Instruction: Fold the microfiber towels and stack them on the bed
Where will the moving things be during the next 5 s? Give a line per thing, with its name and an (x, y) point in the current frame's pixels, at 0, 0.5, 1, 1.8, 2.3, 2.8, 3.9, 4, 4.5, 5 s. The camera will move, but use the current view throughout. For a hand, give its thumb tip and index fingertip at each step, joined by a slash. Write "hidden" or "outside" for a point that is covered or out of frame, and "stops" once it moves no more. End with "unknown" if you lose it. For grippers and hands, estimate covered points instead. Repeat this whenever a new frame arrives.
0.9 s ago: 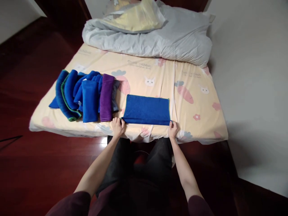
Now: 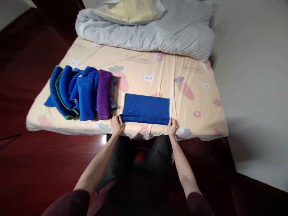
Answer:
left hand: (120, 117)/(121, 119) (121, 117)/(121, 117) (121, 118)/(120, 117) (122, 120)/(125, 118) (128, 123)/(126, 116) (122, 120)/(125, 117) (120, 117)/(120, 117) (120, 118)/(120, 117) (121, 118)/(118, 115) (121, 119)/(123, 117)
right hand: (171, 119)/(169, 120) (170, 118)/(169, 120) (170, 118)/(169, 120) (171, 120)/(167, 119) (165, 124)/(166, 118) (169, 124)/(166, 120) (170, 118)/(170, 119) stops

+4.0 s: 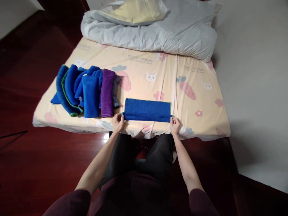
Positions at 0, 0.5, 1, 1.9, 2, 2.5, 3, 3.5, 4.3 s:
left hand: (123, 116)/(123, 115) (123, 116)/(121, 113) (123, 118)/(125, 115) (129, 121)/(129, 113) (127, 121)/(129, 114) (125, 116)/(127, 115) (123, 114)/(124, 116) (123, 114)/(123, 113) (125, 115)/(123, 113)
right hand: (172, 118)/(171, 118) (171, 118)/(171, 118) (171, 118)/(171, 118) (168, 122)/(167, 116) (169, 123)/(168, 117) (171, 121)/(169, 116) (172, 118)/(171, 119) stops

